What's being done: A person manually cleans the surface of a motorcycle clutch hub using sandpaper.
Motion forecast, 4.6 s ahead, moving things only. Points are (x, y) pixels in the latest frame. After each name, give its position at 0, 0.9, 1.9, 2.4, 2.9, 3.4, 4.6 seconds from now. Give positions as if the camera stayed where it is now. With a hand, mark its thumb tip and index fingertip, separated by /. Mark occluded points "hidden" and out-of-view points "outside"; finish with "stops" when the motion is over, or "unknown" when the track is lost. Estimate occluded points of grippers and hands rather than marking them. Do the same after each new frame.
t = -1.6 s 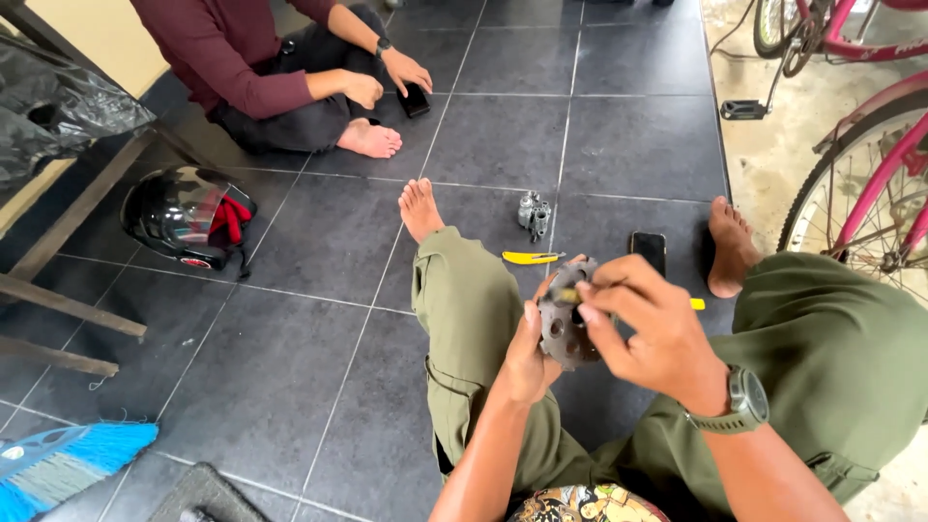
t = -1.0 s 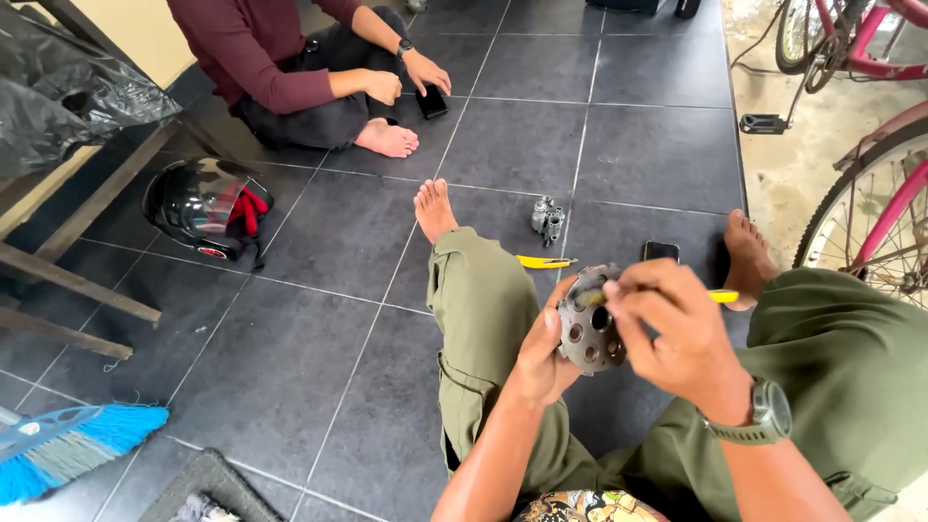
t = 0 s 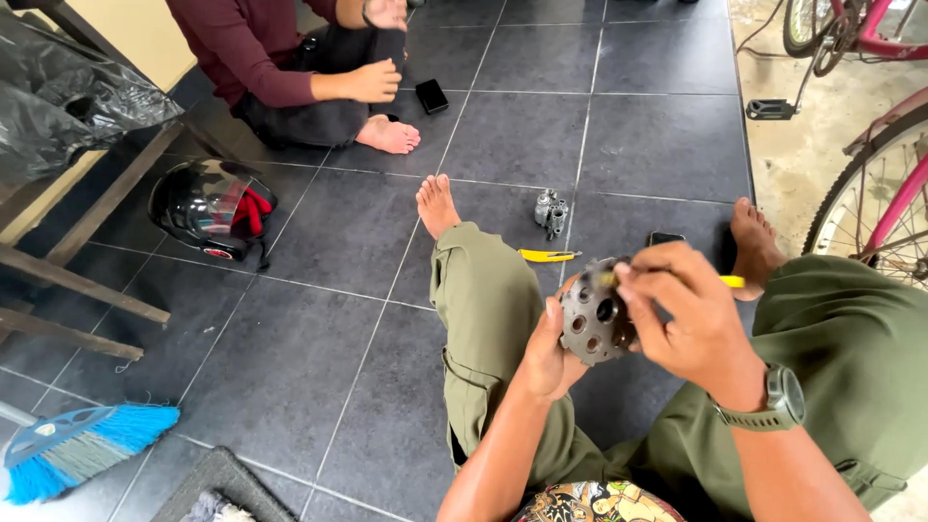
round metal clutch hub with holes: (594, 315) (576, 303) (575, 305) (579, 309) (583, 318) stops
small yellow-handled brush: (612, 278) (616, 263) (621, 259) (620, 265) (606, 281) (614, 269) (612, 266)
left hand: (543, 305)/(602, 274) (510, 291)/(581, 265) (514, 305)/(569, 265) (517, 309)/(579, 268) (532, 319)/(579, 266) (543, 326)/(579, 267) (544, 329)/(573, 267)
right hand: (624, 281)/(623, 288) (628, 272)/(621, 259) (644, 262)/(632, 260) (640, 270)/(631, 271) (629, 281)/(614, 285) (635, 287)/(632, 277) (630, 284)/(628, 271)

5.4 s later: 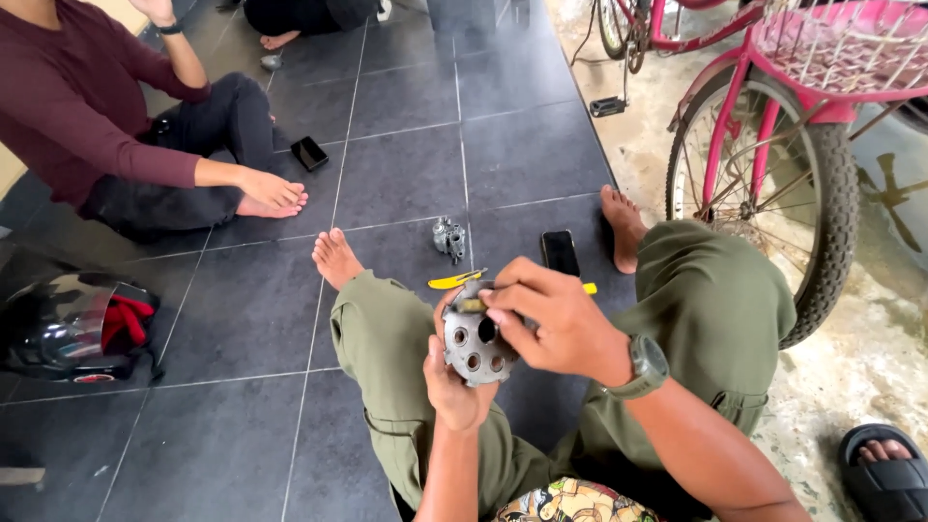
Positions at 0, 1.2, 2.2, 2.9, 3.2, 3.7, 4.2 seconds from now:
round metal clutch hub with holes: (478, 336) (494, 334) (489, 331) (493, 335) (494, 336) (495, 334) (496, 299)
small yellow-handled brush: (474, 304) (497, 283) (501, 283) (492, 302) (494, 300) (505, 278) (481, 250)
left hand: (434, 341)/(462, 290) (451, 329)/(479, 284) (445, 338)/(473, 289) (459, 329)/(488, 282) (461, 333)/(490, 283) (459, 347)/(481, 286) (423, 301)/(468, 244)
right hand: (497, 313)/(493, 306) (517, 295)/(519, 292) (521, 297)/(524, 296) (510, 314)/(513, 312) (510, 313)/(516, 313) (524, 293)/(524, 288) (494, 252)/(509, 253)

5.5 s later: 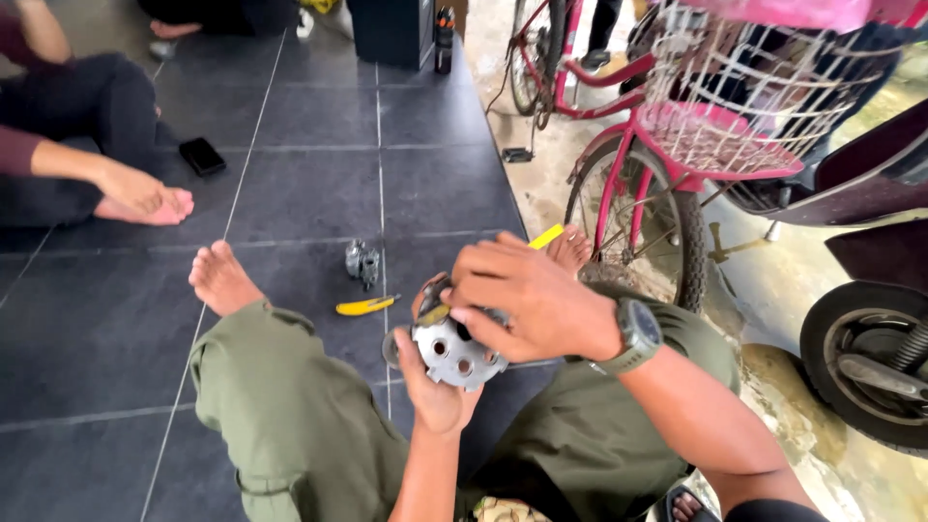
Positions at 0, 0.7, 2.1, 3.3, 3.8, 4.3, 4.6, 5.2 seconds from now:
round metal clutch hub with holes: (458, 345) (468, 334) (469, 327) (481, 345) (486, 354) (483, 352) (476, 363) (477, 368)
small yellow-handled brush: (438, 312) (470, 279) (522, 256) (506, 302) (493, 313) (490, 315) (479, 328) (474, 335)
left hand: (397, 331)/(441, 284) (406, 329)/(447, 277) (409, 329)/(458, 284) (424, 356)/(455, 304) (438, 358)/(467, 315) (432, 358)/(466, 308) (416, 366)/(461, 314) (431, 370)/(460, 320)
right hand: (462, 311)/(455, 303) (494, 281)/(492, 279) (543, 265)/(536, 257) (523, 308)/(512, 305) (509, 319)/(498, 316) (516, 319)/(500, 319) (501, 337)/(486, 336) (487, 337)/(486, 340)

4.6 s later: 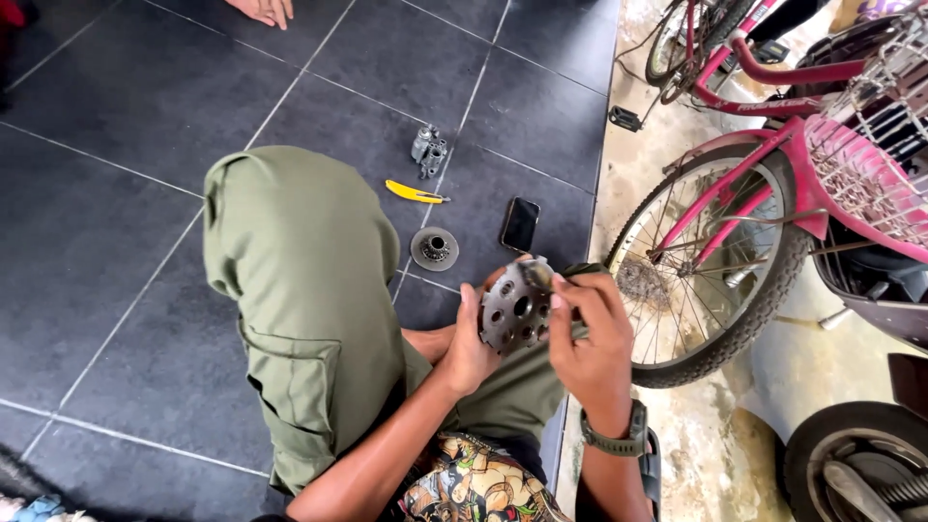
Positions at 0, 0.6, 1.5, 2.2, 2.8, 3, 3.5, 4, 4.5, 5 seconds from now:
round metal clutch hub with holes: (518, 306) (517, 311) (517, 328) (528, 327) (522, 334) (520, 336) (516, 335) (518, 336) (515, 333) (490, 310)
small yellow-handled brush: (544, 276) (536, 280) (536, 291) (546, 286) (539, 290) (534, 300) (530, 297) (535, 295) (534, 278) (496, 254)
left hand: (463, 279)/(524, 253) (475, 289)/(522, 258) (482, 302)/(533, 266) (507, 312)/(538, 269) (501, 312)/(544, 278) (500, 311)/(545, 278) (495, 312)/(542, 279) (491, 305)/(543, 279) (483, 305)/(533, 281) (448, 291)/(493, 242)
right hand: (561, 294)/(547, 286) (548, 287)/(545, 289) (538, 309)/(542, 298) (549, 302)/(556, 294) (545, 307)/(551, 309) (539, 317)/(542, 313) (537, 310)/(543, 316) (539, 310)/(545, 313) (541, 298)/(548, 297) (514, 273)/(518, 264)

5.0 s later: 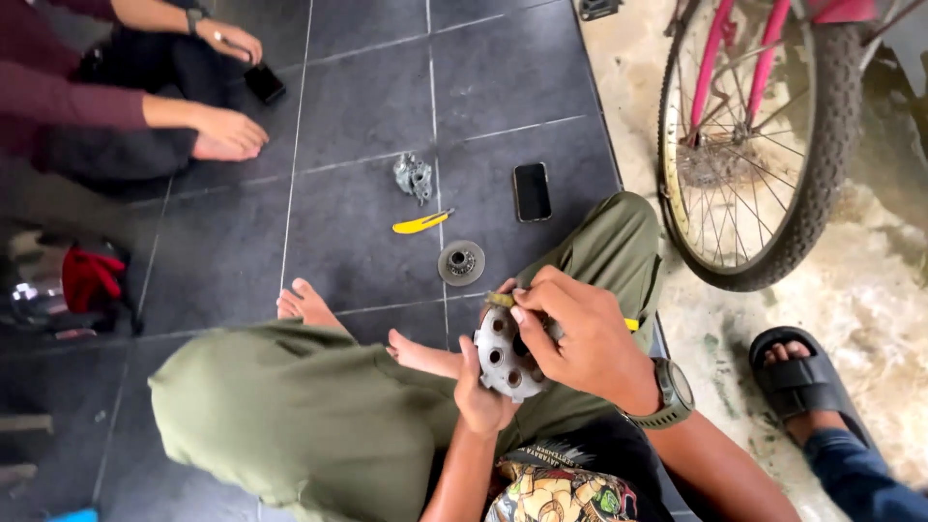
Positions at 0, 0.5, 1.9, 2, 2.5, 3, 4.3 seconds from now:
round metal clutch hub with holes: (509, 352) (549, 353) (546, 358) (550, 354) (537, 337) (535, 336) (517, 341)
small yellow-handled brush: (503, 300) (565, 302) (550, 339) (566, 316) (556, 316) (537, 336) (514, 329)
left hand: (465, 336)/(509, 285) (515, 338)/(558, 308) (523, 335)/(559, 321) (516, 335)/(557, 309) (528, 331)/(558, 308) (528, 331)/(556, 303) (513, 332)/(536, 294)
right hand: (523, 317)/(524, 309) (574, 321)/(577, 320) (556, 356)/(562, 353) (575, 332)/(579, 330) (567, 330)/(568, 332) (550, 349)/(553, 345) (533, 343)/(532, 339)

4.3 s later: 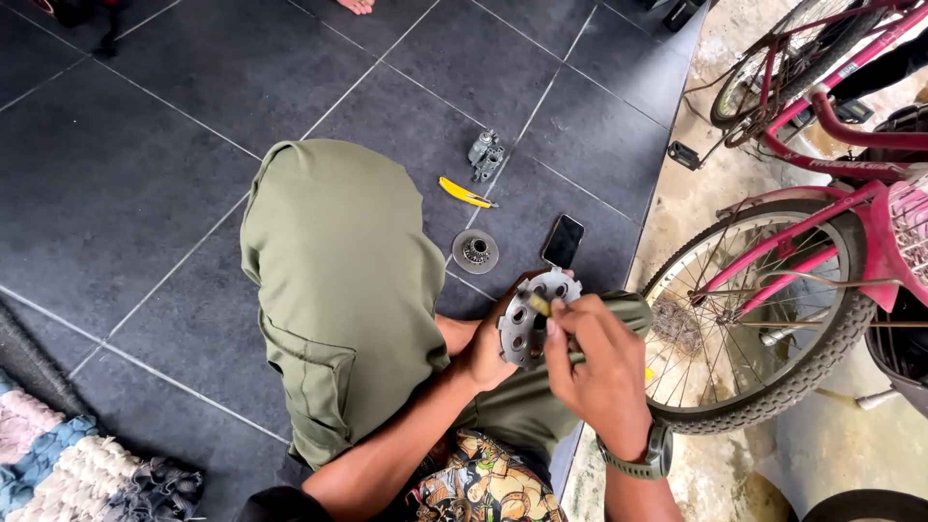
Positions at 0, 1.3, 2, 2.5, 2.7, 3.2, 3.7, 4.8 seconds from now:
round metal clutch hub with holes: (532, 318) (538, 316) (540, 315) (541, 318) (542, 318) (546, 314) (552, 309) (545, 332)
small yellow-handled brush: (539, 304) (537, 311) (547, 304) (554, 300) (564, 288) (560, 296) (541, 310) (573, 300)
left hand: (531, 308)/(562, 276) (542, 312)/(569, 280) (542, 282)/(558, 291) (545, 294)/(568, 295) (553, 309)/(568, 291) (528, 297)/(567, 274) (567, 317)/(581, 279) (542, 306)/(562, 311)
right hand: (554, 322)/(556, 319) (547, 329)/(551, 327) (556, 317)/(555, 318) (567, 313)/(563, 317) (573, 303)/(570, 308) (555, 320)/(561, 317) (546, 328)/(543, 336) (586, 308)/(579, 311)

